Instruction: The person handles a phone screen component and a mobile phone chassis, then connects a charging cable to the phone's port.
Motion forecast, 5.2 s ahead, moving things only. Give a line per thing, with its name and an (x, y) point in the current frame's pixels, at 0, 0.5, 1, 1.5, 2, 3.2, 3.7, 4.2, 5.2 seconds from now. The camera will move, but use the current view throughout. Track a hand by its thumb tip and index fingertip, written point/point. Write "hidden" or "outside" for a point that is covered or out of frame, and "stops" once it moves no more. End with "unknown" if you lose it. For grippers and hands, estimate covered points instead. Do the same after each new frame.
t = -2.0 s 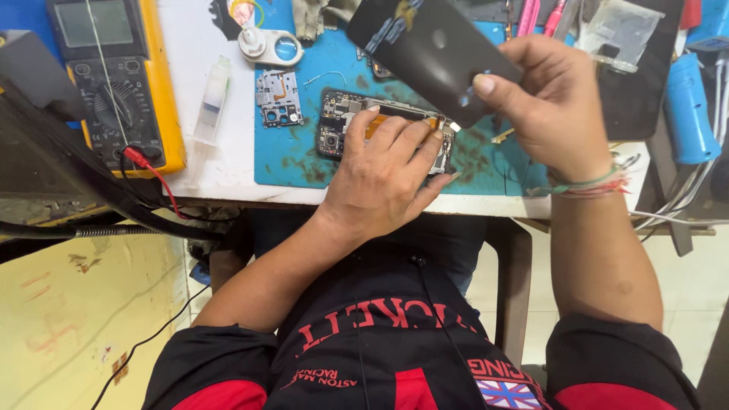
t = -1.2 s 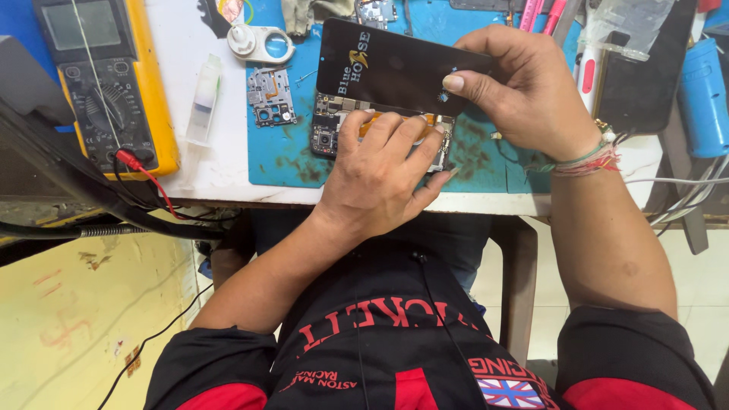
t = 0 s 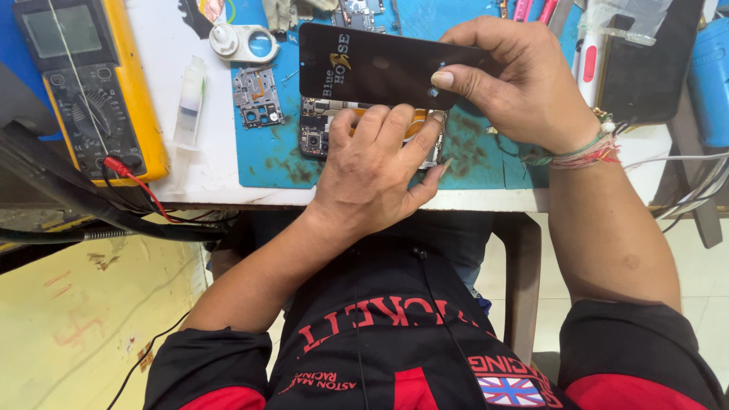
black Blue Horse phone screen: (387, 66) (384, 66) (380, 72) (381, 65) (397, 36) (403, 45) (381, 58) (375, 67) (375, 72)
left hand: (440, 168)/(436, 116) (436, 167)/(427, 124) (438, 166)/(434, 115) (437, 165)/(435, 110) (428, 151)/(422, 117) (413, 120)/(410, 109) (412, 118)/(410, 105) (431, 146)/(433, 117) (444, 151)/(443, 106)
right hand: (438, 80)/(440, 64) (440, 78)/(440, 63) (436, 80)/(439, 64) (437, 78)/(438, 61) (467, 53)/(467, 27) (464, 59)/(465, 27) (438, 69)/(441, 49) (443, 70)/(445, 54) (443, 72)/(444, 59)

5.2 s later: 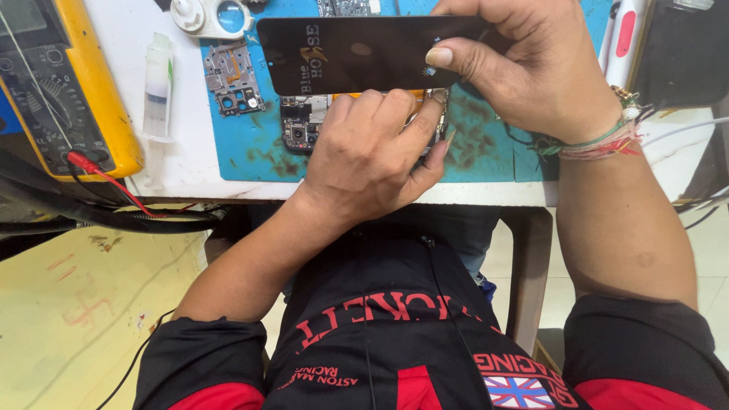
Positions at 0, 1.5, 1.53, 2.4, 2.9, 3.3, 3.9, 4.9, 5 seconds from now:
black Blue Horse phone screen: (362, 54) (368, 38) (369, 38) (368, 41) (364, 34) stops
left hand: (440, 143)/(438, 93) (440, 145)/(437, 95) (440, 145)/(437, 95) (432, 135)/(431, 96) (426, 138)/(435, 92) (422, 154)/(423, 112) (397, 177)/(393, 148) (343, 161)/(309, 106) (352, 157)/(312, 98)
right hand: (438, 53)/(439, 37) (442, 72)/(463, 26) (442, 72)/(464, 27) (444, 74)/(468, 45) (449, 69)/(475, 43) (465, 30)/(482, 14) (452, 127)/(437, 99) (467, 133)/(443, 106) (465, 130)/(444, 106)

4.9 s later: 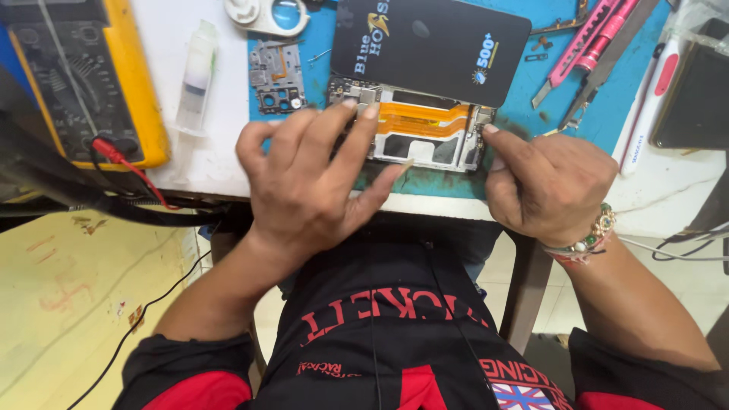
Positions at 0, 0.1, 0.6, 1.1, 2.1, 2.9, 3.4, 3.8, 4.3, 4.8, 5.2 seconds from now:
white Vivo phone battery: hidden hidden hidden hidden hidden hidden (582, 80) (451, 136) (451, 131) stops
left hand: (391, 172)/(369, 116) (400, 170)/(370, 107) (391, 169)/(369, 112) (373, 147)/(339, 103) (408, 172)/(359, 82) (396, 162)/(348, 76) (387, 169)/(348, 82) (387, 181)/(354, 100) stops
right hand: (510, 158)/(493, 130) (508, 155)/(493, 131) (508, 159)/(494, 137) (541, 123)/(551, 146) (628, 12)/outside unknown

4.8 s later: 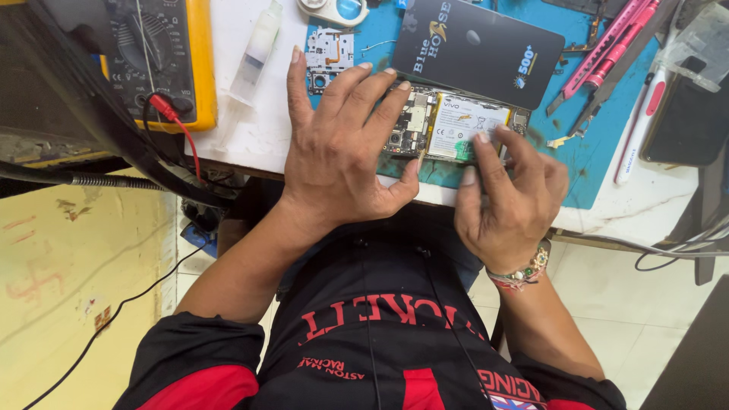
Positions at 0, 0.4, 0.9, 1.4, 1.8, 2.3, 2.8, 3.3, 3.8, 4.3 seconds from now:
white Vivo phone battery: (469, 129) (469, 128) (470, 130) (466, 131) (459, 115) (460, 121) (462, 127) stops
left hand: (417, 164)/(399, 90) (416, 164)/(398, 92) (421, 175)/(420, 110) (428, 179)/(416, 112) (409, 162)/(400, 128) (355, 159)/(357, 145) (328, 136)/(324, 107) (323, 55)/(319, 42) (302, 47)/(312, 37) (412, 186)/(426, 158)
right hand: (472, 170)/(478, 134) (445, 177)/(454, 147) (453, 179)/(466, 154) (442, 179)/(458, 159) (450, 149)/(443, 109) (423, 142)/(425, 97) (425, 218)/(425, 207) (416, 236)/(414, 233) (425, 235)/(421, 231) (442, 182)/(445, 165)

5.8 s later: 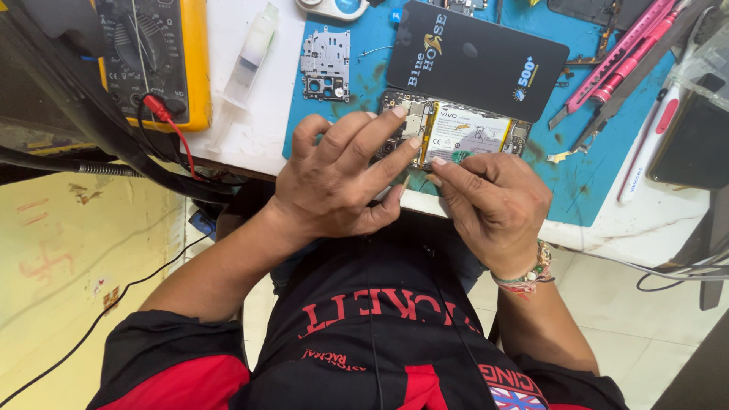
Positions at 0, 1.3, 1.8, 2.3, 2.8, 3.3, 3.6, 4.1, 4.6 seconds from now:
pink tweezers: (609, 59) (609, 59) (609, 59) (611, 35) (700, 63) (562, 229) (535, 204) (508, 192) (505, 190)
left hand: (391, 185)/(410, 138) (417, 173)/(428, 154) (420, 174)/(418, 156) (422, 171)/(417, 154) (420, 171)/(421, 150) (421, 168)/(423, 148) (416, 168)/(424, 146) stops
right hand: (437, 176)/(438, 157) (441, 156)/(449, 144) (566, 108)/(566, 109) (570, 87)/(584, 93) (622, 104)/(640, 96) (532, 189)/(544, 186) (486, 172)/(494, 154) (458, 159)/(462, 147) (455, 157)/(461, 144)

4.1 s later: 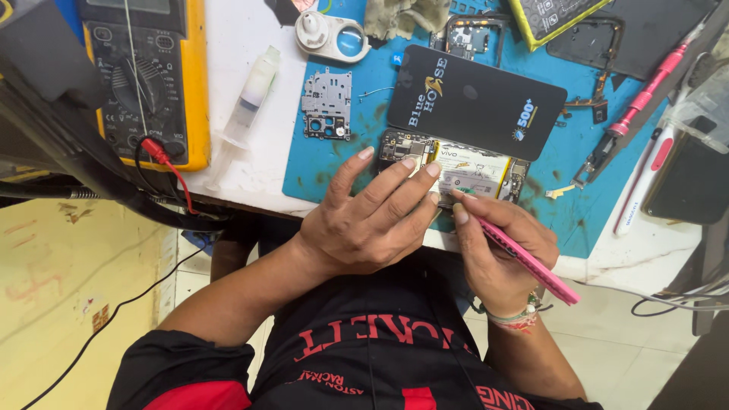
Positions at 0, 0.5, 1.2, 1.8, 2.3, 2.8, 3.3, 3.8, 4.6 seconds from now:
pink tweezers: (515, 249) (512, 249) (496, 257) (505, 264) (518, 252) (516, 258) (512, 259) (508, 252) (506, 255)
left hand: (420, 219)/(427, 195) (420, 217)/(425, 194) (339, 188)/(458, 149) (388, 174)/(400, 147) (427, 200)/(436, 140) (418, 187)/(437, 142) (419, 185)/(437, 139) (422, 179)/(436, 134) (419, 179)/(436, 137)
right hand: (463, 207)/(468, 196) (460, 205)/(466, 194) (447, 215)/(452, 204) (457, 211)/(464, 199) (461, 207)/(470, 191) (464, 201)/(469, 193) (461, 201)/(469, 191) stops

